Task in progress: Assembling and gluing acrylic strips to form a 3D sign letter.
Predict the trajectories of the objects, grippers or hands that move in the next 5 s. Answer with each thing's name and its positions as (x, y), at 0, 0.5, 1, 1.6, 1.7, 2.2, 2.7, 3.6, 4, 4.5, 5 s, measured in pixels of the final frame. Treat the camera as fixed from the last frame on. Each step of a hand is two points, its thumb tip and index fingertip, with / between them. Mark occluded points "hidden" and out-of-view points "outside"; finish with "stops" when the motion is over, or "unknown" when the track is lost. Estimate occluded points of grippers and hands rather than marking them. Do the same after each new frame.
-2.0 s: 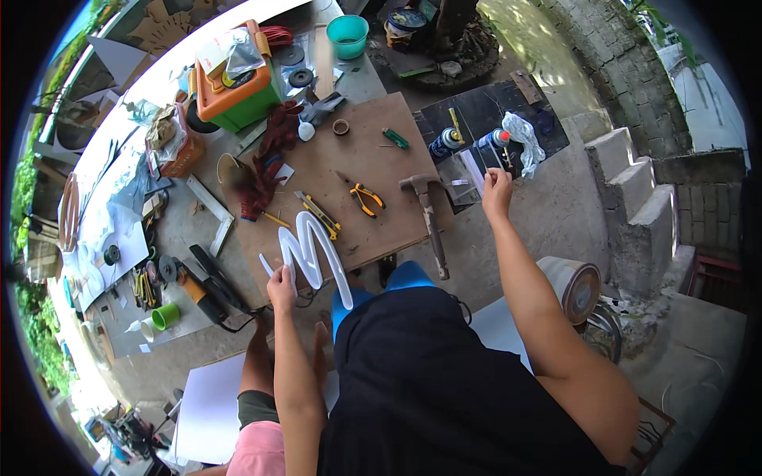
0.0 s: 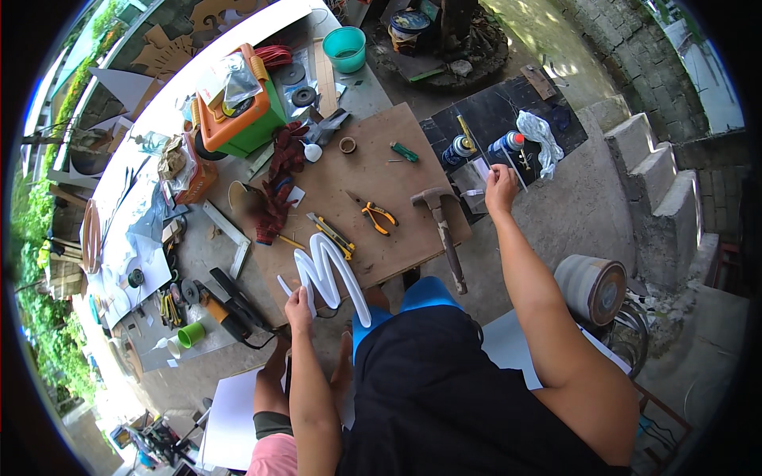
white acrylic letter M: hidden (323, 273) (324, 273) (336, 269) stops
thin metal blade: (485, 159) (486, 158) (486, 160) (432, 192) hidden hidden hidden hidden hidden hidden hidden
right hand: (490, 172)/(493, 168) (488, 172)/(493, 166) (488, 172)/(495, 164) (441, 194)/(443, 185) (408, 212)/(409, 205) (311, 248)/(313, 243) (312, 252)/(317, 245) (305, 247)/(310, 242) (309, 251)/(312, 246) (320, 255)/(321, 254) (316, 279)/(315, 263)

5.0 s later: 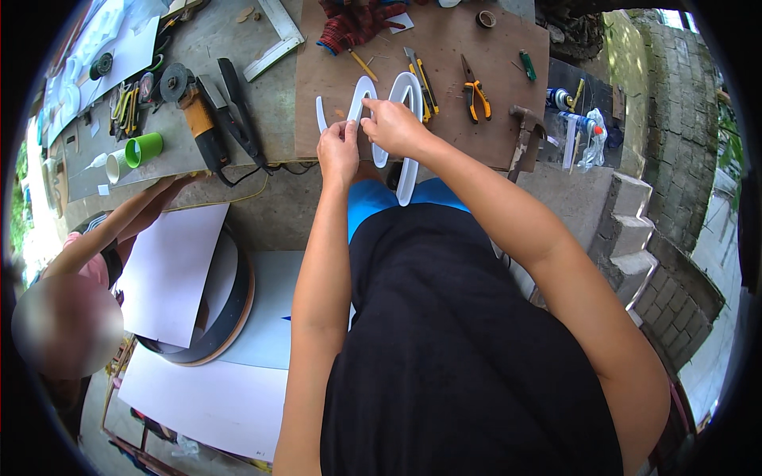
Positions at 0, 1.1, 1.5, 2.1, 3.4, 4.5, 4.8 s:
thin metal blade: hidden hidden (408, 95) (442, 163) hidden (455, 142) (463, 149)
right hand: (365, 122)/(366, 105) (381, 87)/(366, 84) (423, 110)/(411, 97) (464, 178)/(456, 164) (388, 100)/(380, 90) (474, 148)/(468, 143) (481, 157)/(474, 152)

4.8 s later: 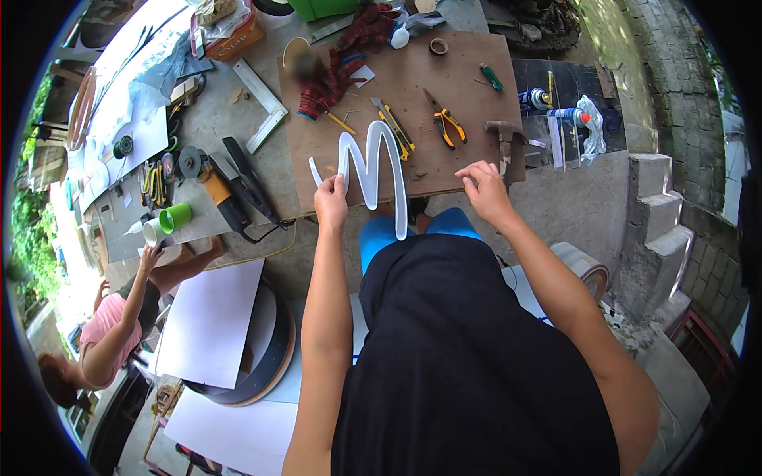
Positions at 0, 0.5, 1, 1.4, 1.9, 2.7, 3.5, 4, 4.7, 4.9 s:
thin metal blade: (449, 176) (456, 179) (456, 178) (446, 176) (447, 176) (452, 172) (457, 179) (461, 182) (467, 180) (469, 174)
right hand: (468, 180)/(461, 176) (474, 183)/(469, 179) (474, 180)/(469, 176) (465, 176)/(460, 173) (465, 177)/(460, 174) (470, 173)/(466, 170) (474, 181)/(471, 178) (474, 186)/(471, 183) (480, 184)/(477, 180) (483, 177)/(480, 174)

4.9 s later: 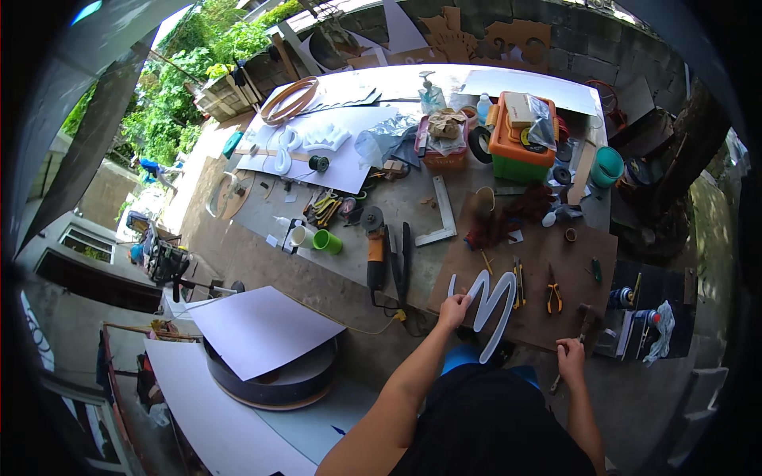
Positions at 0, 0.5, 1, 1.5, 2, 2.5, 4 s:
thin metal blade: (551, 342) (547, 340) (545, 349) (542, 351) (540, 349) (536, 347) (534, 344)
left hand: (470, 296)/(467, 298) (468, 296)/(466, 299) (464, 304)/(461, 306) (463, 303)/(460, 304) (461, 304)/(458, 305) stops

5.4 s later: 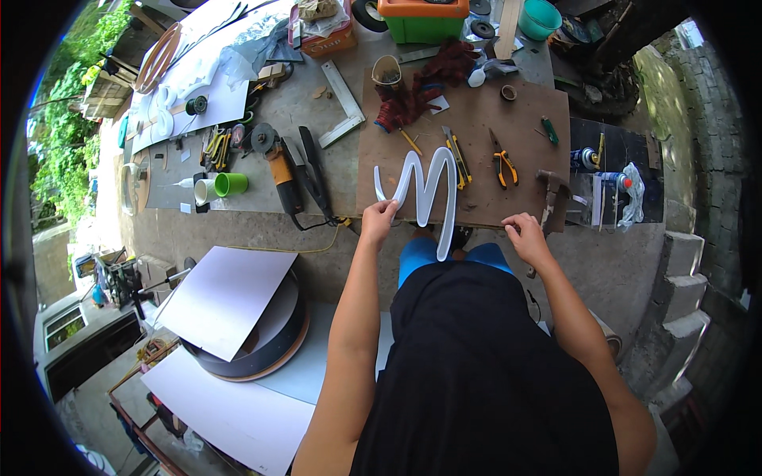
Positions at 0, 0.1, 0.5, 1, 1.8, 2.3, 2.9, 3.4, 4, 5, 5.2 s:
right hand: (509, 228)/(507, 224) (509, 228)/(506, 224) (509, 227)/(507, 224) (508, 228)/(506, 225) (502, 231)/(501, 227) (508, 231)/(506, 227) (508, 231)/(506, 227) (508, 231)/(506, 228) (508, 232)/(506, 228) (396, 215)/(403, 195) (395, 223)/(396, 204)

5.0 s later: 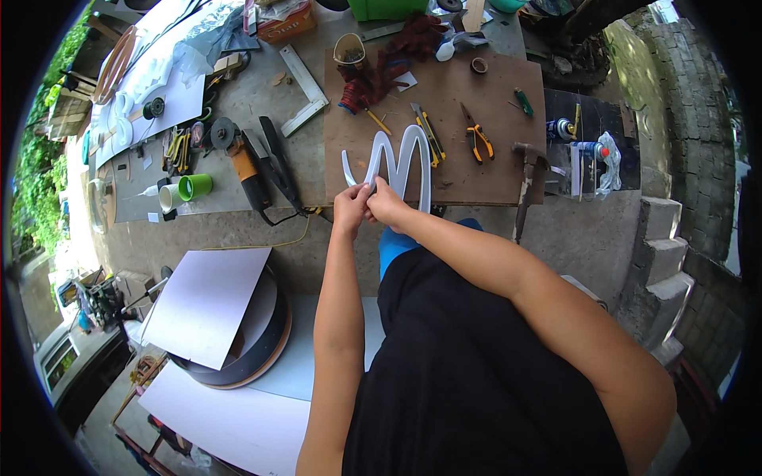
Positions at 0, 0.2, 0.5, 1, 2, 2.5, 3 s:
right hand: (368, 199)/(374, 177) (368, 207)/(367, 187) (376, 249)/(370, 247) (434, 221)/(430, 217) (579, 172)/(581, 167) (578, 175)/(580, 170) (579, 178)/(581, 173)

